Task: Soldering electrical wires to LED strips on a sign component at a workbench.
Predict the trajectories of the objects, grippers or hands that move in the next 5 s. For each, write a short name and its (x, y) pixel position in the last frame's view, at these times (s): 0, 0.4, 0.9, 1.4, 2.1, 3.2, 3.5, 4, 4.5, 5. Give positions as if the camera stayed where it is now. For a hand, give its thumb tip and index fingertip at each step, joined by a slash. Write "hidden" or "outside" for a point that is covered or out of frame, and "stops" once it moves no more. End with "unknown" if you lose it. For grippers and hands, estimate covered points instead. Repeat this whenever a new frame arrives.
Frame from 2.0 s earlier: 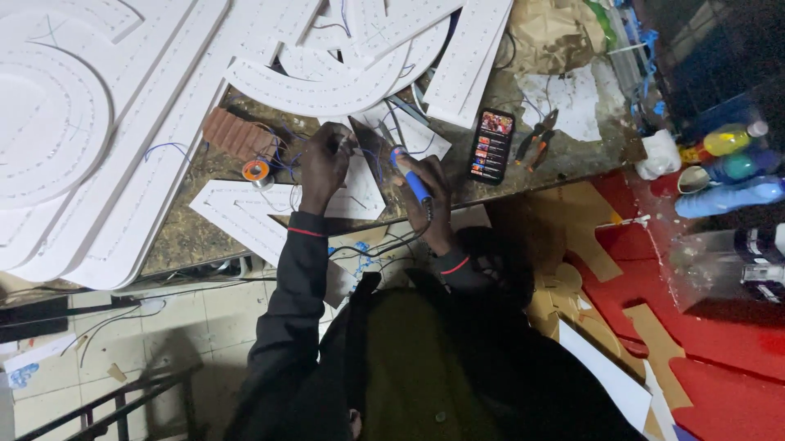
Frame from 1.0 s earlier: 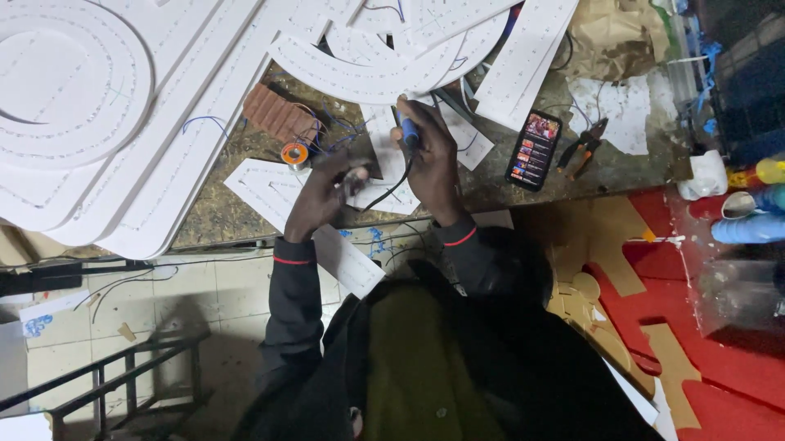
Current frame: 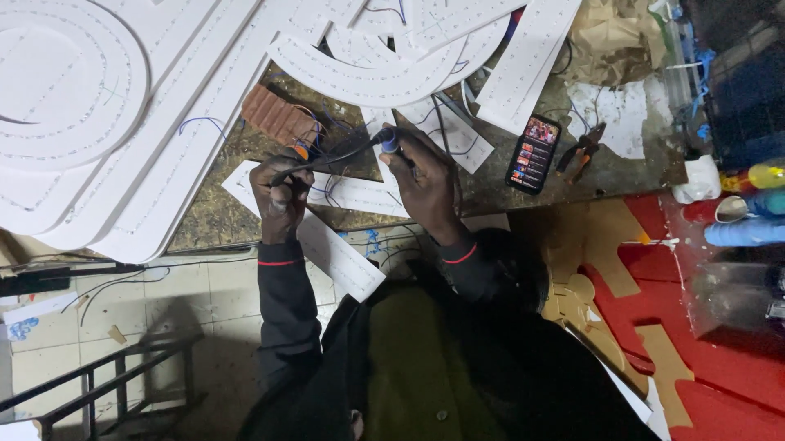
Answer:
blue soldering iron: (388, 138) (389, 138) (382, 167) (382, 219) (408, 271) (391, 177) (405, 164) (419, 180) (420, 183) (428, 193)
left hand: (276, 193)/(308, 177) (291, 155)/(309, 154) (301, 144)/(300, 148) (302, 143)/(304, 147) (294, 140)/(303, 148) (293, 150)/(303, 154) (280, 137)/(273, 142) (244, 128)/(241, 128) (211, 104)/(185, 87) (325, 180)/(322, 182)
right hand: (389, 153)/(385, 134) (396, 143)/(385, 120) (388, 166)/(378, 143) (383, 227)/(369, 202) (386, 205)/(381, 194) (389, 204)/(392, 171) (398, 176)/(413, 172) (415, 190)/(427, 185) (415, 195)/(427, 192) (433, 201)/(439, 197)

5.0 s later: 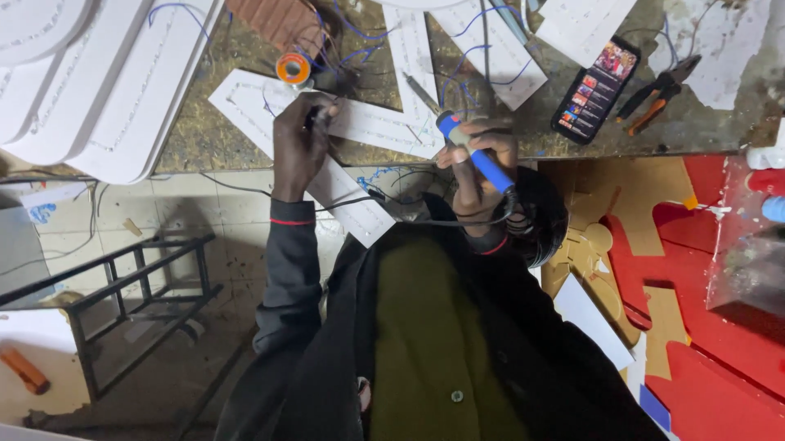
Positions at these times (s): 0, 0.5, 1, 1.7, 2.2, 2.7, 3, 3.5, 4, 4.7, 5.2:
blue soldering iron: (460, 137) (454, 152) (449, 145) (447, 150) (445, 149) stops
left hand: (333, 103)/(330, 104) (320, 113)/(319, 119) (346, 103)/(349, 105) (353, 113)/(357, 113) (354, 109)/(358, 112) (357, 110)/(359, 112) (348, 131)/(358, 114) (349, 110)/(343, 96) (358, 118)/(351, 106) (355, 117)/(362, 111) (354, 112)/(363, 114)
right hand: (464, 149)/(472, 143) (467, 157)/(466, 154) (462, 150)/(460, 147) (460, 154)/(459, 151) (459, 153)/(456, 150) (457, 152)/(456, 149) (458, 153)/(457, 150) (457, 153)/(455, 151) (456, 154)/(456, 152) (452, 150)/(452, 147) (452, 148)/(449, 146)

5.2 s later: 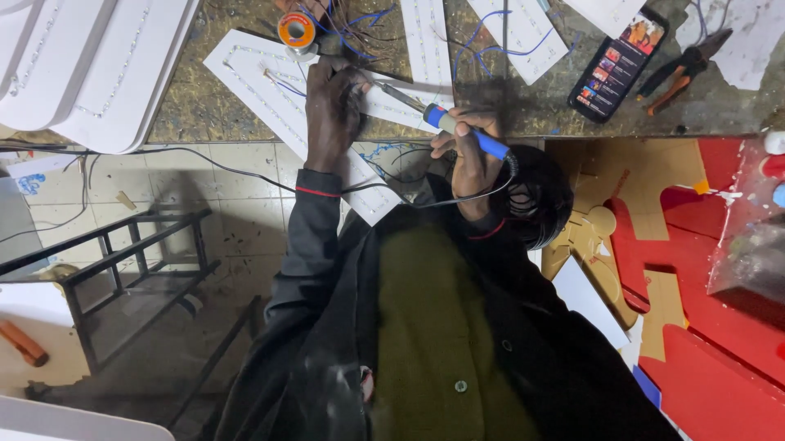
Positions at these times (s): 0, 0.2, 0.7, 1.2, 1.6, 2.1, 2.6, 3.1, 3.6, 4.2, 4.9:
blue soldering iron: (449, 124) (448, 124) (446, 122) (459, 124) (468, 119) (485, 121) (508, 125) (471, 122) (467, 119) (469, 117) (427, 108)
thin brown wire: hidden hidden hidden hidden hidden hidden (352, 60) (360, 65) (358, 46) (390, 89) (390, 89)
left hand: (358, 84)/(367, 87) (357, 85)/(367, 86) (357, 83)/(368, 84) (357, 80)/(355, 82) (328, 68)/(324, 68) (298, 28)/(296, 27) (322, 67)/(331, 55) (336, 68)/(332, 78) (348, 68)/(342, 63) (312, 91)/(322, 87) (269, 79)/(274, 83)
right hand: (461, 126)/(458, 123) (460, 125)/(458, 122) (459, 123)/(458, 121) (474, 126)/(470, 123) (486, 123)/(479, 121) (501, 126)/(496, 124) (515, 135)/(514, 129) (480, 134)/(477, 132) (476, 133)/(473, 127) (475, 132)/(474, 129) (432, 124)/(430, 121)

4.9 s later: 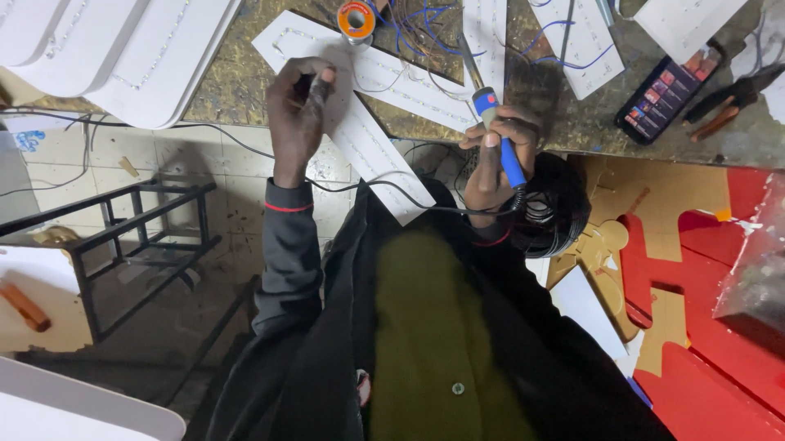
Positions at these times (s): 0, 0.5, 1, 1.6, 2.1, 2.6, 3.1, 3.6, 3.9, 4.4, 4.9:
blue soldering iron: (491, 118) (503, 115) (519, 107) (510, 104) (516, 107) (514, 108) (513, 109) (518, 108) (532, 112) (550, 109) (548, 116)
right hand: (494, 134)/(492, 131) (506, 134)/(503, 130) (522, 128)/(518, 122) (514, 122)/(509, 117) (520, 124)/(515, 119) (517, 126)/(515, 120) (519, 127)/(514, 121) (522, 128)/(520, 120) (534, 131)/(532, 123) (549, 129)/(549, 123) (551, 133)/(550, 125)

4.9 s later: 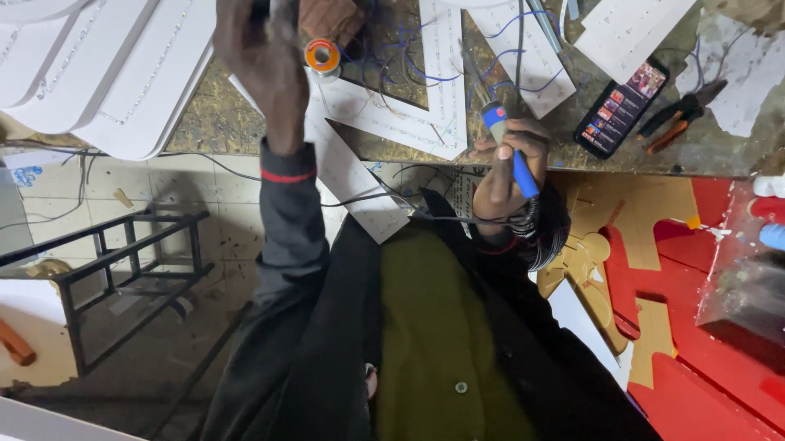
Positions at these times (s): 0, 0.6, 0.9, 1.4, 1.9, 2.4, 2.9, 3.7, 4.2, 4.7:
blue soldering iron: (500, 131) (474, 145) (465, 147) stops
right hand: (504, 146)/(503, 139) (491, 147)/(486, 144) (480, 150)/(476, 146) stops

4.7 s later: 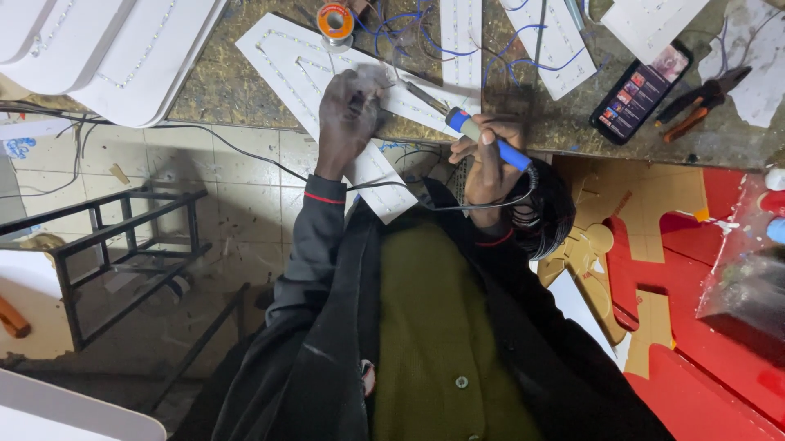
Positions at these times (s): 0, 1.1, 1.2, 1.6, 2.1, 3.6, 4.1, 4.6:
blue soldering iron: (472, 130) (511, 128) (516, 133) (514, 126) (538, 142) (601, 160) (566, 135) (517, 120)
left hand: (373, 92)/(365, 81) outside outside (394, 32)/(394, 13) (418, 51)/(423, 43) (507, 37)/(528, 19) outside (364, 70)/(371, 66)
right hand: (489, 133)/(484, 131) (527, 136)/(522, 131) (533, 138)/(528, 134) (530, 135)/(524, 130) (551, 151)/(547, 145) (600, 174)/(598, 168) (571, 150)/(567, 146) (531, 135)/(523, 127)

